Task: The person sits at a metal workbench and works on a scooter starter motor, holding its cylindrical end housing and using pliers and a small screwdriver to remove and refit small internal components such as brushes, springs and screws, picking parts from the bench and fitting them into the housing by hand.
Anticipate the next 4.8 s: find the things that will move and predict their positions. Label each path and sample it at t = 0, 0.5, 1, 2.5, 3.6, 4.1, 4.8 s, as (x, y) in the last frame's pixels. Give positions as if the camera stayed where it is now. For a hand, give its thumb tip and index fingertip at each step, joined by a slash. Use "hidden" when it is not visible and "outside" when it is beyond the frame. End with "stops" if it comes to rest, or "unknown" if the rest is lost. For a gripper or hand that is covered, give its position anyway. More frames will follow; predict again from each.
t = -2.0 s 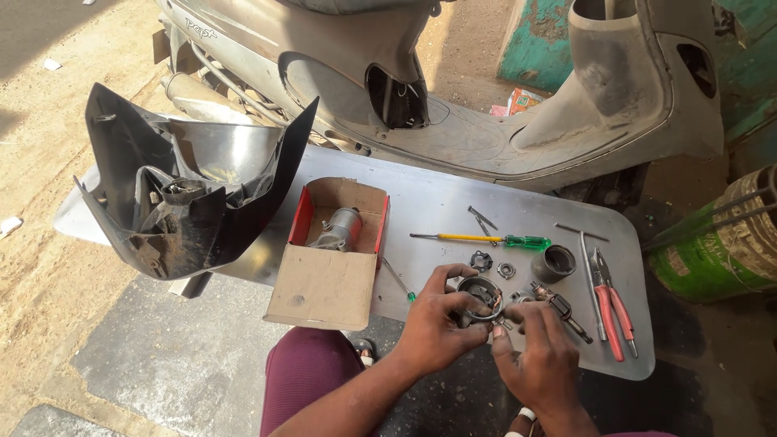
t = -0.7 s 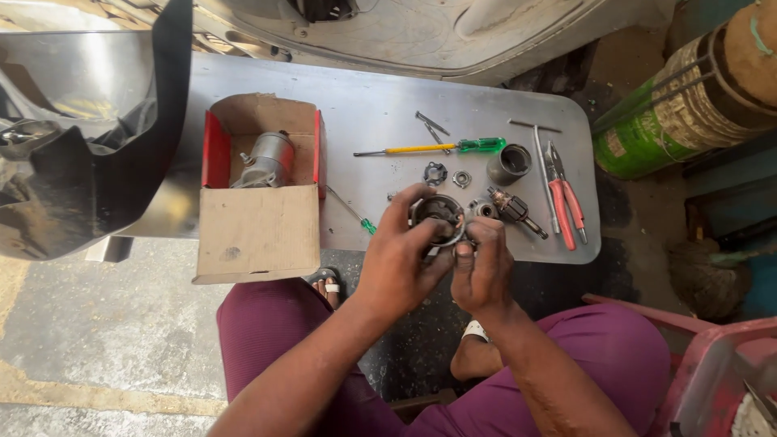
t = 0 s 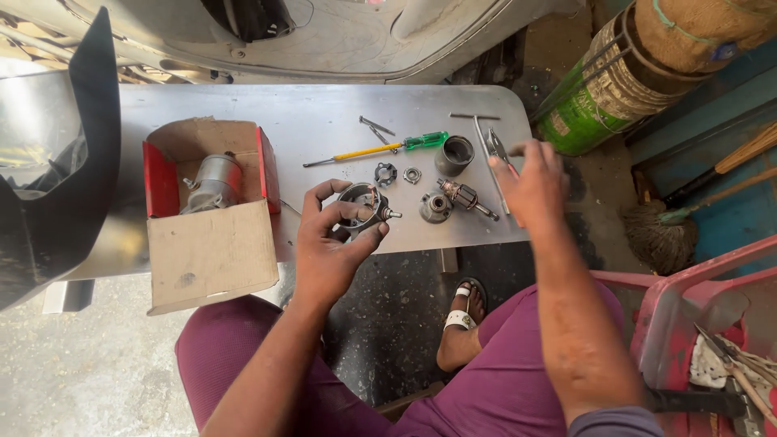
round metal motor end housing: (361, 208) (351, 203) (342, 199) (345, 209) (347, 204) stops
red-handled pliers: (500, 158) (551, 155) (483, 231) (427, 213) (436, 212) (431, 216) (431, 208)
left hand: (383, 229)/(370, 220) (365, 221)/(347, 170) (328, 172)/(343, 165) (310, 167)/(350, 180) (314, 169)/(340, 162) (330, 170)/(346, 168) (318, 172)/(335, 158)
right hand: (482, 168)/(503, 157) (533, 176)/(540, 167) (506, 241)/(501, 212) (461, 231)/(463, 200) (465, 227)/(465, 188) (460, 228)/(472, 208) (437, 222)/(443, 178)

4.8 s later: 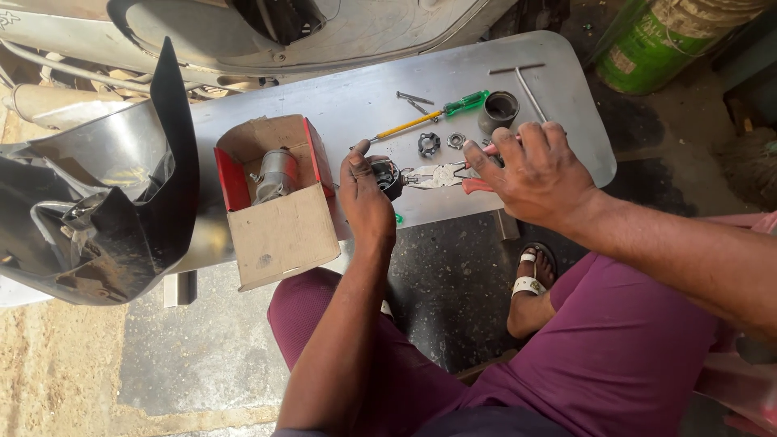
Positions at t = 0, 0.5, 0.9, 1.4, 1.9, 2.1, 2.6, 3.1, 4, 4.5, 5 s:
round metal motor end housing: (384, 178) (382, 175) (389, 186) (414, 189) (434, 194) (420, 197) (405, 226) (289, 212) (290, 219) (344, 208) (357, 196)
red-handled pliers: (461, 176) (460, 177) (462, 192) (584, 126) (566, 144) stops
left hand: (353, 155)/(370, 143) (354, 156)/(366, 139) (362, 165)/(367, 147) (369, 190)/(397, 146) (394, 224)/(419, 150) (379, 223)/(404, 151) (368, 201)/(416, 180) (236, 204)/(285, 174) (221, 221)/(290, 196) (286, 196)/(347, 180) (306, 177)/(359, 165)
right hand: (470, 189)/(471, 146) (469, 191)/(471, 146) (489, 200)/(482, 161) (588, 158)/(612, 120) (474, 188)/(485, 152) (444, 199)/(454, 174) (460, 232)/(467, 210) (478, 160)/(482, 150) (507, 206)/(505, 199) (434, 272)/(433, 260) (435, 274)/(431, 242)

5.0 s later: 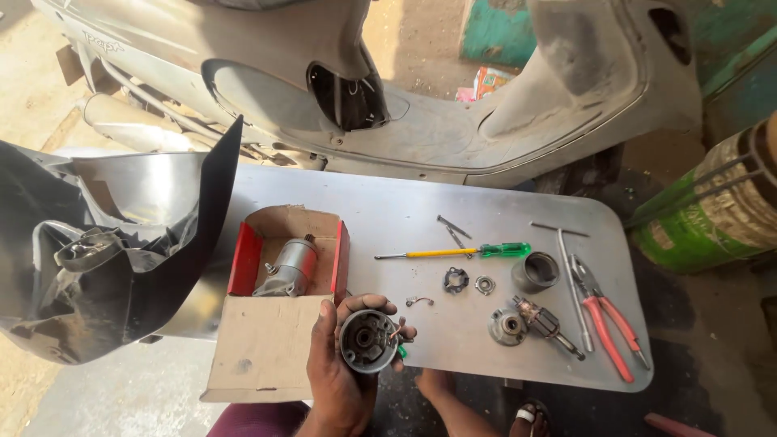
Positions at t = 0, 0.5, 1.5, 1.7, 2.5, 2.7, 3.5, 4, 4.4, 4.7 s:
round metal motor end housing: (368, 340) (405, 355) (506, 380) (502, 378) (505, 388) (503, 388) (381, 316) (392, 321) (405, 327) (408, 333)
black brush holder ring: (455, 280) (455, 280) (455, 280) (455, 280) (455, 280) (455, 280) (455, 280) (472, 318) (453, 367) (453, 367)
copper-wound motor armature: (543, 323) (543, 323) (543, 323) (543, 323) (543, 323) (543, 323) (543, 323) (543, 323) (543, 323) (552, 369)
left hand: (317, 303)/(380, 300) (353, 313)/(413, 310) (461, 322)/(524, 328) (456, 319)/(521, 331) (469, 329)/(527, 336) (463, 326)/(522, 330) (312, 286)/(392, 267) (320, 286)/(398, 272) (339, 289)/(413, 282) (342, 291)/(417, 283)
right hand: (418, 380)/(424, 341) (479, 405)/(465, 393) (509, 404)/(512, 382) (507, 406)/(510, 385) (507, 411)/(512, 397) (507, 413)/(508, 397) (506, 344)/(506, 328) (474, 330)/(474, 290) (504, 341)/(500, 310) (523, 380)/(514, 350)

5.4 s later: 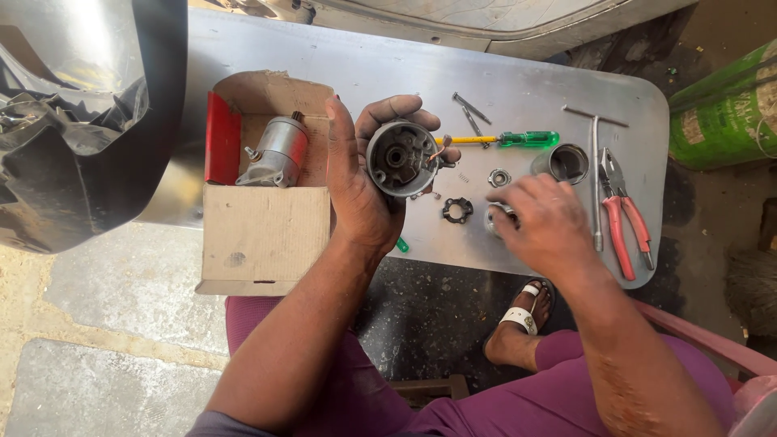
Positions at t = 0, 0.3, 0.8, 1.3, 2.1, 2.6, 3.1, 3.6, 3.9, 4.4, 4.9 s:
round metal motor end housing: (402, 158) (402, 165) (411, 167) (470, 202) (466, 198) (470, 204) (477, 211) (471, 208) (473, 209) (439, 183) (392, 150)
black brush holder ring: (456, 210) (455, 213) (513, 207) (520, 222) (505, 207) (492, 210) (491, 213) (478, 207) (480, 206) (445, 179) (393, 148)
copper-wound motor armature: (528, 223) (532, 221) (543, 213) (543, 213) (543, 213) (543, 213) (543, 213) (543, 213) (543, 213) (543, 213) hidden
left hand: (326, 115)/(415, 106) (322, 116)/(418, 110) (341, 115)/(428, 116) (420, 144)/(490, 160) (425, 149)/(478, 161) (436, 149)/(491, 168) (446, 155)/(499, 175) (441, 152)/(495, 177) (443, 153)/(498, 177) (400, 133)/(463, 147) (331, 110)/(402, 108)
right hand: (496, 211)/(495, 194) (468, 229)/(461, 199) (520, 233)/(528, 187) (494, 247)/(512, 204) (495, 239)/(503, 211) (500, 242)/(482, 225) (492, 245)/(486, 223) (509, 230)/(501, 209) (503, 227)/(495, 200) (567, 203)/(688, 146) (475, 191)/(474, 179)

